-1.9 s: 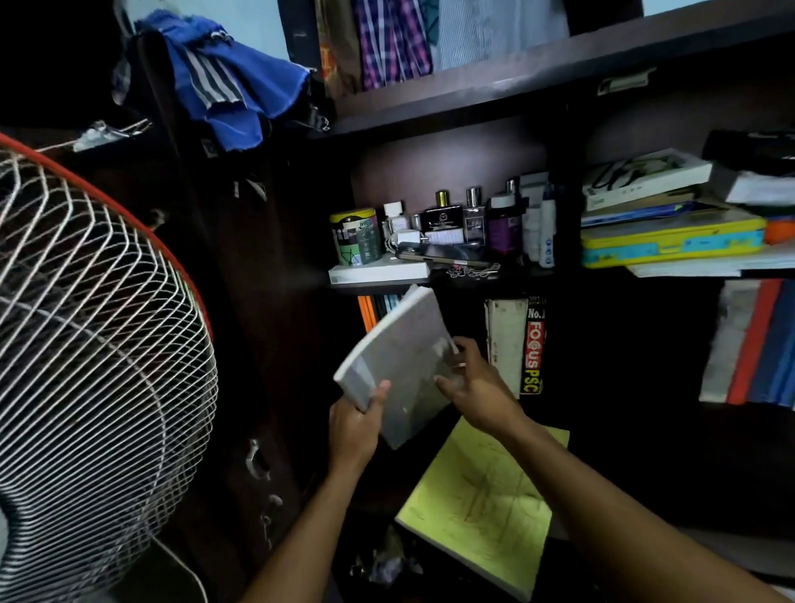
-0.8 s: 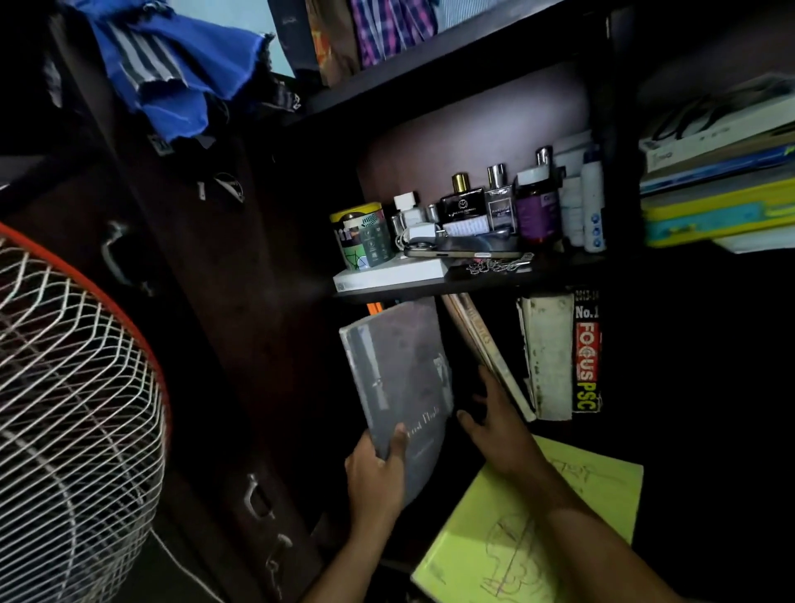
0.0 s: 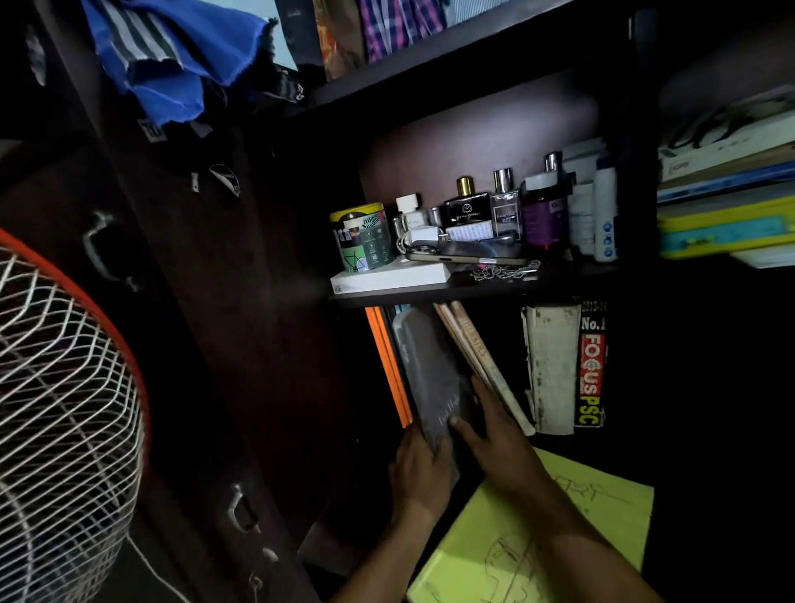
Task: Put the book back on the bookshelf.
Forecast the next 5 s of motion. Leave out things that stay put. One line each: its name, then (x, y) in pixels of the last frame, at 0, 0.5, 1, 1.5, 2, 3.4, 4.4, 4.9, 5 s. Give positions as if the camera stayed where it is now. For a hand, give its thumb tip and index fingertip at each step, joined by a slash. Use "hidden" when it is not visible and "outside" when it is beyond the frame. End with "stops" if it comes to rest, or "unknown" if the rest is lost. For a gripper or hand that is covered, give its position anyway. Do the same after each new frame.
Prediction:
grey notebook: (432, 373) (433, 354) (444, 356) (444, 356) hidden hidden hidden hidden hidden
yellow-green notebook: (515, 541) (515, 541) (516, 560) (424, 477) (432, 395) (441, 370) (441, 355) (433, 345) (433, 345)
bunch of thin beige books: (484, 363) (487, 362) (483, 358) (484, 351) (485, 349) (485, 343) (463, 355) (462, 351) (469, 353)
left hand: (442, 429)/(426, 412) (457, 399)/(435, 423) (510, 526)/(483, 490) (390, 435)/(383, 417) (432, 403)/(404, 385) (453, 420)/(422, 390) (457, 394)/(435, 359) (471, 410)/(466, 375) (469, 412)/(468, 381)
right hand: (451, 416)/(470, 373) (462, 417)/(474, 375) (467, 418)/(475, 377) (468, 410)/(478, 377) (473, 414)/(476, 380) (467, 428)/(489, 373) (467, 413)/(474, 363) (468, 408)/(479, 365) (474, 421)/(484, 378)

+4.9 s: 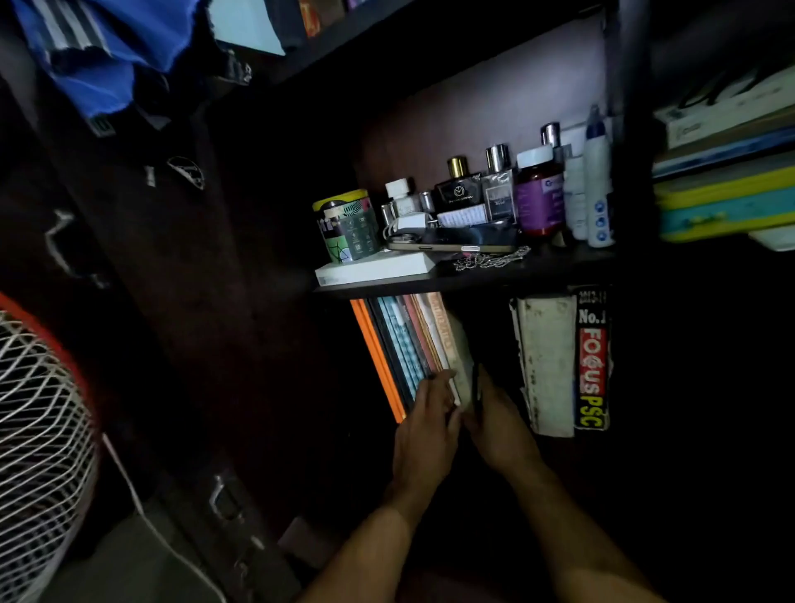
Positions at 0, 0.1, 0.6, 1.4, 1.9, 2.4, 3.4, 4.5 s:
bunch of thin beige books: (447, 346) (452, 348) (437, 366) (437, 366) (437, 366) (437, 366) (437, 366) (444, 358)
left hand: (460, 408)/(454, 370) (457, 410)/(457, 378) (754, 574)/(759, 503) unknown
right hand: (460, 405)/(474, 359) (464, 419)/(478, 374) (764, 592)/(754, 515) unknown

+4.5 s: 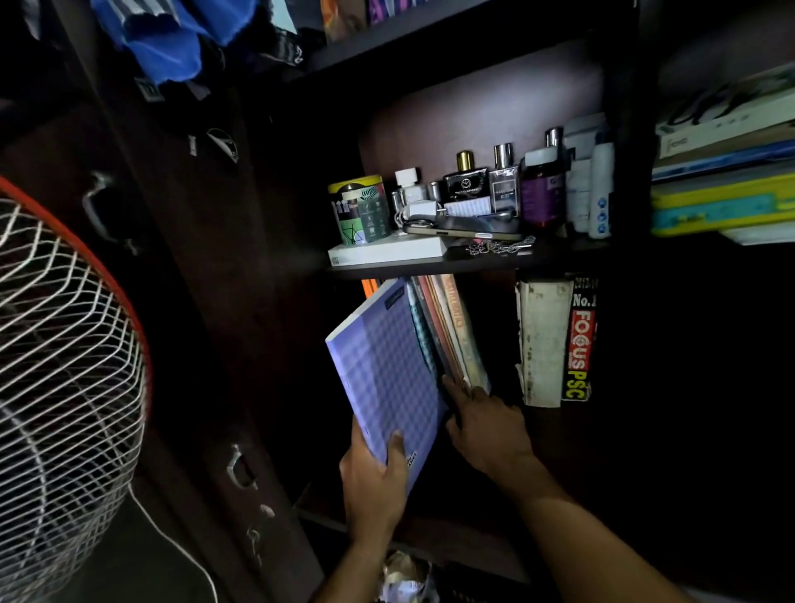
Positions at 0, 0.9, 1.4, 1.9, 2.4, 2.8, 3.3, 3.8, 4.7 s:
lavender checked notebook: (388, 379) (404, 375) (437, 348) (433, 335) (433, 334) (437, 331) (445, 356) hidden hidden
bunch of thin beige books: (457, 333) (486, 335) (483, 335) (479, 325) (474, 333) (474, 335) (486, 356) hidden hidden
left hand: (400, 422)/(367, 401) (422, 417)/(421, 417) (453, 400)/(429, 368) (450, 390)/(426, 364) (438, 373)/(425, 378) (448, 374)/(434, 387) outside unknown
right hand: (447, 412)/(447, 368) (458, 393)/(470, 360) (445, 408)/(447, 358) (479, 405)/(493, 357) (472, 408)/(490, 357) (467, 408)/(474, 360) outside/(788, 531) unknown

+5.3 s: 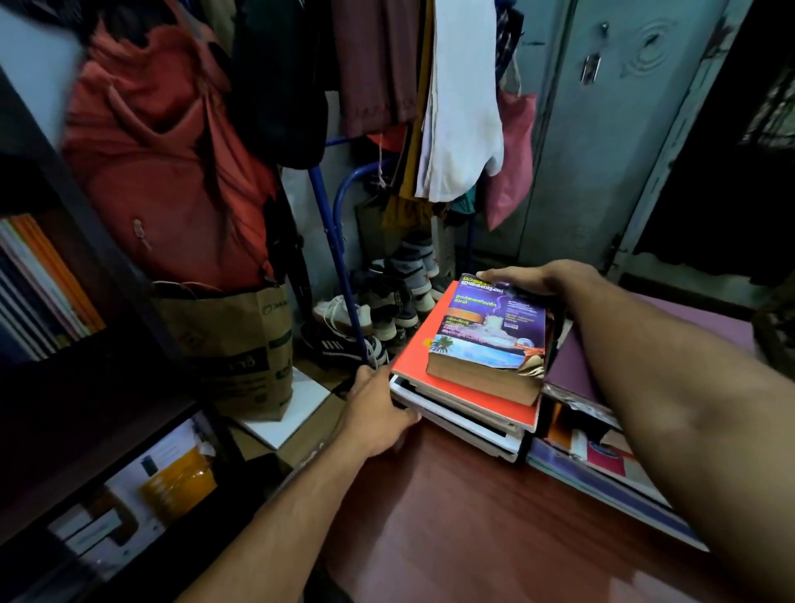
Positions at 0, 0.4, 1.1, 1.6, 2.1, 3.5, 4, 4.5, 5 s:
thick purple paperback: (489, 336) (454, 385) (383, 498) (330, 562) (369, 546) outside outside outside outside
red notebook with light bulbs: (462, 379) (430, 445) (381, 563) (387, 574) (404, 566) outside outside (2, 519) (2, 519)
stack of books with yellow cover: (457, 420) (417, 488) (405, 600) outside (438, 587) (400, 476) stops
left hand: (417, 414)/(410, 376) (362, 469)/(367, 437) (323, 516)/(317, 487) (276, 535)/(262, 506) (323, 519)/(289, 468) outside outside outside outside
right hand: (476, 282)/(506, 324) (442, 311)/(473, 352) (396, 349)/(427, 375) (381, 400)/(396, 436) (412, 390)/(453, 425) outside outside outside outside

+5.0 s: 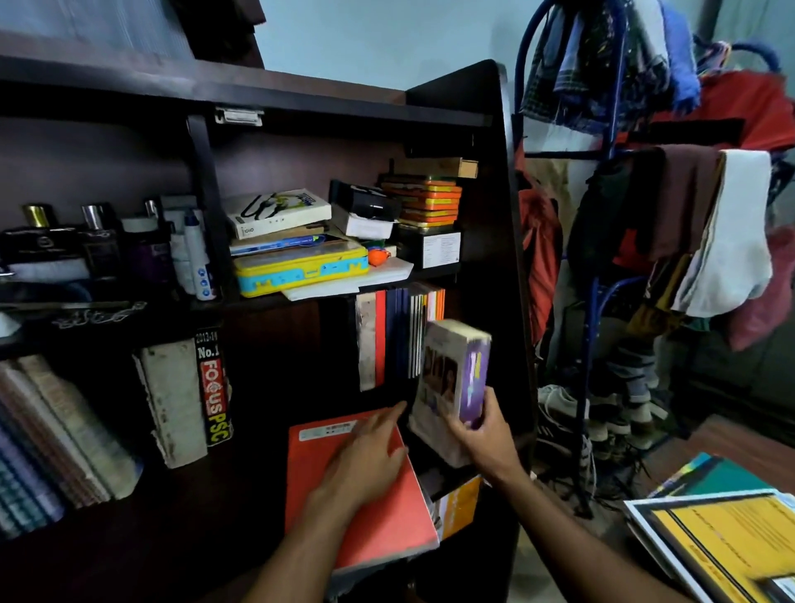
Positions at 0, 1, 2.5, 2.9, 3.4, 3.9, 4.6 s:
thick purple paperback: (450, 389) (437, 373) (438, 371) (417, 354) (405, 346) (414, 347) (403, 347)
bunch of grey, red and blue books: (381, 338) (380, 321) (358, 323) (342, 324) (343, 325) (345, 324) (347, 339)
left hand: (407, 446)/(403, 397) (392, 384)/(401, 358) (385, 381)/(393, 358) (373, 383)/(383, 354) (375, 375)/(381, 347) (373, 380)/(381, 349) (343, 358)/(297, 337)
right hand: (447, 420)/(460, 398) (428, 407)/(445, 382) (430, 409)/(443, 384) (401, 385)/(427, 363) (393, 376)/(419, 358) (401, 380)/(425, 360) (384, 375)/(415, 358)

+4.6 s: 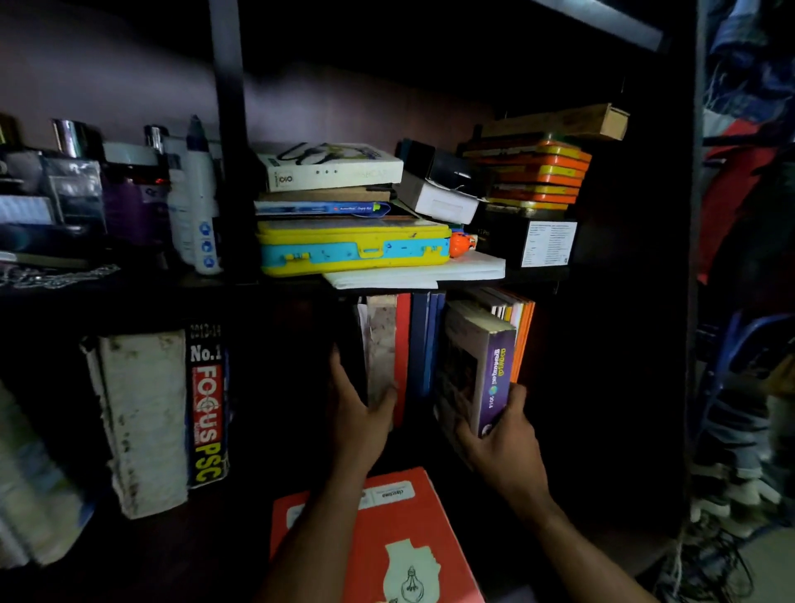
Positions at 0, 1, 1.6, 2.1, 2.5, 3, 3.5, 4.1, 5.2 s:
thick purple paperback: (476, 375) (469, 370) (474, 351) (464, 353) stops
red notebook with light bulbs: (379, 547) (379, 547) (379, 547) (379, 547) (379, 547) outside (351, 585) (348, 596) outside
bunch of grey, red and blue books: (400, 354) (409, 363) (418, 363) stops
left hand: (392, 381)/(332, 344) (392, 382)/(346, 347) (386, 364)/(352, 334) (409, 385)/(366, 327) (403, 381)/(365, 325) (349, 428)/(334, 383) outside/(264, 537) outside outside
right hand: (449, 413)/(493, 393) (457, 401)/(475, 372) (452, 411)/(468, 373) (404, 426)/(440, 373) (409, 432)/(432, 383) (393, 510)/(397, 466) (423, 503)/(423, 493) (415, 530)/(386, 519) outside

